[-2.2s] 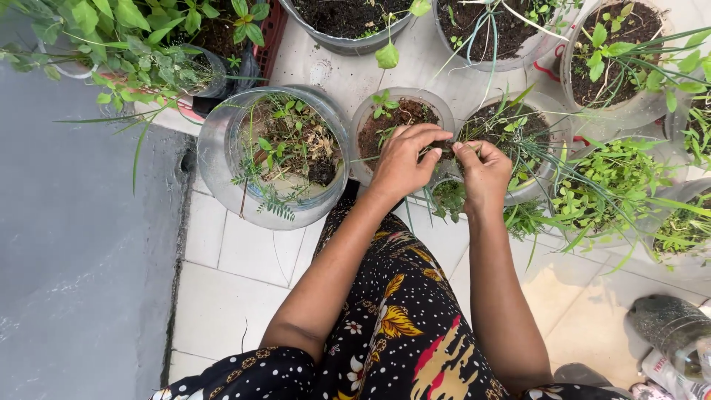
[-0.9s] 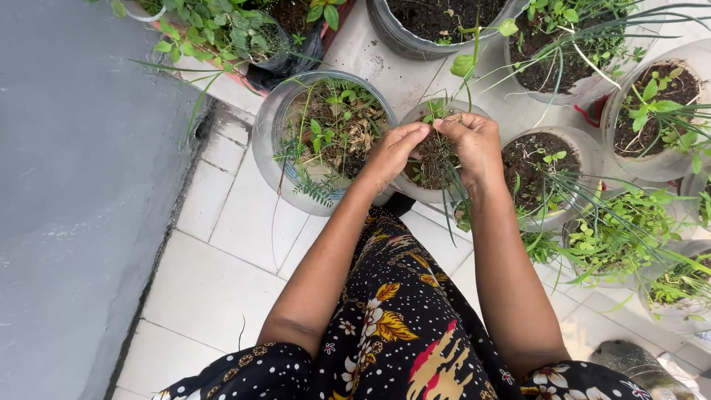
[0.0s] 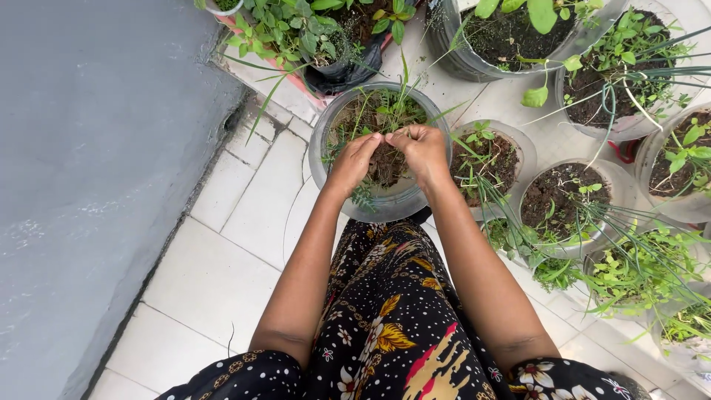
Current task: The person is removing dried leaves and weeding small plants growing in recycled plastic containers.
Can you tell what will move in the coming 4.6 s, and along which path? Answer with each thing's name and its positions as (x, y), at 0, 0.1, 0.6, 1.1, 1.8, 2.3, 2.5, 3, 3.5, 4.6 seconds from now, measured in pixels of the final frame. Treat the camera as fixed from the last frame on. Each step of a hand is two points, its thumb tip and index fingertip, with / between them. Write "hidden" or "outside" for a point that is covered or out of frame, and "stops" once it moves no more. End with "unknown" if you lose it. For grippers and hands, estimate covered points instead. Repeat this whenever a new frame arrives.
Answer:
bunch of grassy weeds with roots: (387, 150) (384, 150) (382, 136) (395, 135) (404, 137) (402, 135) stops
broad-leaved weed seedling: (480, 133) (480, 133) (480, 133) (480, 133) (480, 133) (480, 133) (480, 133) (480, 133) hidden (507, 148)
left hand: (376, 135)/(382, 135) (374, 137)/(379, 138) (371, 140)/(374, 138) (389, 144)/(385, 133) (404, 147)/(403, 127) (448, 132)/(455, 112) (470, 131)/(481, 113) (520, 150)/(535, 140) (522, 137)/(516, 135) (513, 125)/(511, 133)
right hand: (389, 135)/(390, 140) (384, 138)/(387, 144) (378, 149)/(381, 156) (386, 167)/(390, 167) (403, 173)/(412, 158) (431, 166)/(427, 151) (447, 170)/(442, 154) (525, 165)/(525, 155) (506, 161)/(509, 151) (512, 154)/(517, 152)

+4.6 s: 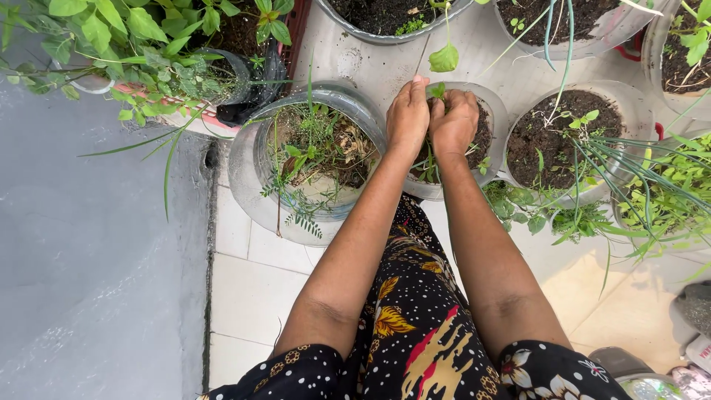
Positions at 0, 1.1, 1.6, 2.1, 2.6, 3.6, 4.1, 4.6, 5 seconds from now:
broad-leaved weed seedling: (438, 92) (452, 114) (479, 108) (452, 111) (402, 116) (311, 162) hidden hidden hidden
left hand: (416, 77)/(425, 81) (419, 80)/(427, 83) (419, 80)/(431, 81) (378, 120)/(398, 106) (304, 143)/(324, 123) (247, 170)/(258, 153) (267, 168)/(271, 151) (361, 162)/(365, 142) (424, 187)/(431, 168)
right hand: (438, 102)/(443, 98) (445, 123)/(451, 126) (472, 113)/(473, 121) (442, 117)/(443, 123) (386, 126)/(389, 135) (298, 172)/(301, 171) (317, 188)/(306, 169) (405, 147)/(397, 129) (487, 144)/(484, 126)

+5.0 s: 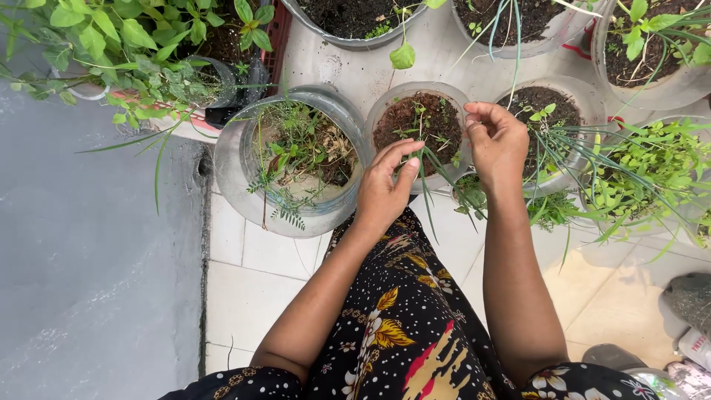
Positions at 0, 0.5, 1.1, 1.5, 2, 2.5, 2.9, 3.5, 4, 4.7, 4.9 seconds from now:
thin-stemmed weed sprout: (420, 111) (420, 111) (420, 111) (420, 111) (420, 111) (429, 108) (432, 110) (447, 104) (457, 118) (405, 140) (363, 158)
left hand: (414, 162)/(420, 144) (416, 181)/(448, 148) (426, 163)/(438, 145) (430, 133)/(429, 126) (440, 160)/(442, 150) (442, 175)/(437, 151) (454, 157)/(442, 135) (441, 137)/(431, 113) (444, 145)/(434, 117) (367, 158)/(367, 133) (325, 165)/(335, 141)
right hand: (471, 123)/(467, 106) (487, 130)/(484, 115) (460, 138)/(457, 124) (459, 148)/(456, 134) (439, 120)/(447, 102) (431, 113)/(435, 104) (433, 112)/(434, 103) (446, 102)/(448, 99) (456, 116)/(458, 113) (404, 142)/(407, 136) (360, 162)/(361, 154)

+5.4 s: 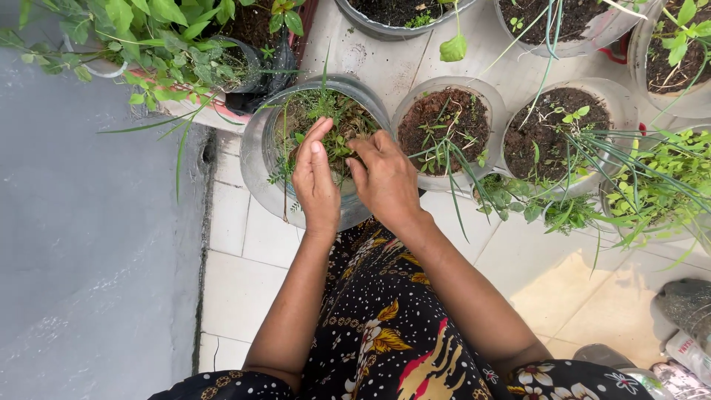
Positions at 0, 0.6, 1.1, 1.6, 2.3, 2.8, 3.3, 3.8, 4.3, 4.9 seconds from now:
left hand: (314, 142)/(327, 121) (335, 138)/(349, 118) (433, 146)/(443, 124) (455, 150)/(446, 129) (441, 155)/(428, 142) (432, 143)/(423, 129) (438, 128)/(426, 112) (437, 125)/(426, 110) (431, 126)/(425, 111) (439, 125)/(431, 108)
right hand: (352, 161)/(352, 142) (373, 155)/(371, 136) (470, 118)/(470, 99) (471, 108)/(470, 95) (427, 130)/(436, 123) (430, 135)/(439, 125) (437, 130)/(439, 120) (435, 127)/(436, 118) (443, 125)/(442, 124) (453, 126)/(453, 125)

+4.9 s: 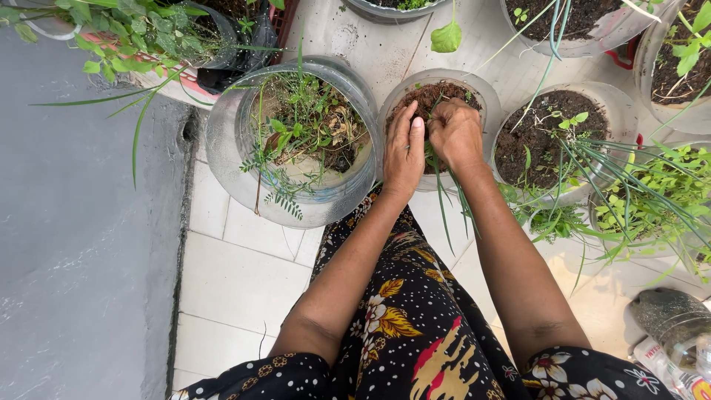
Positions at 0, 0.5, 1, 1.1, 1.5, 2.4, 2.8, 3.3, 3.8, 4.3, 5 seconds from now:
small weed with soil clump: hidden hidden (443, 119) (443, 120) (449, 124) (421, 129) (349, 135) (285, 151) hidden hidden hidden
left hand: (419, 120)/(414, 101) (427, 126)/(422, 99) (424, 126)/(425, 96) (423, 126)/(424, 96) (425, 130)/(425, 96) (378, 142)/(378, 92) (298, 151)/(310, 97) (220, 146)/(242, 98) (223, 141)/(248, 100) (274, 133)/(295, 99) (442, 194)/(452, 162)
right hand: (436, 122)/(435, 121) (441, 123)/(444, 121) (443, 122)/(447, 119) (444, 123)/(448, 120) (452, 127)/(457, 123) (431, 137)/(436, 135) (361, 148)/(365, 141) (287, 158)/(289, 149) (292, 170)/(296, 149) (334, 155)/(343, 135) (482, 150)/(497, 135)

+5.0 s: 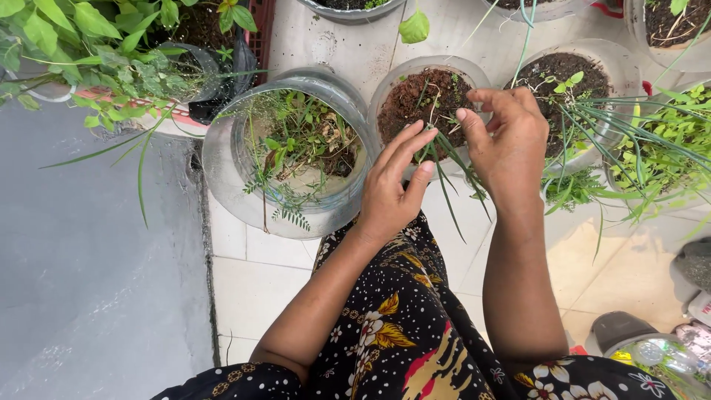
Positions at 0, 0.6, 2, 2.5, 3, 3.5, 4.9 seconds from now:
tiny green sprout: hidden hidden hidden (464, 87) (475, 83) (449, 99) hidden
left hand: (427, 163)/(430, 130) (447, 173)/(458, 136) (461, 142)/(460, 119) (461, 143)/(458, 117) (470, 144)/(462, 114) (429, 150)/(430, 115) (318, 170)/(326, 141)
right hand: (459, 113)/(471, 94) (498, 127)/(506, 110) (449, 104)/(448, 94) (464, 90)/(469, 89) (475, 87)/(479, 86) (446, 103)/(449, 96) (349, 184)/(344, 167)

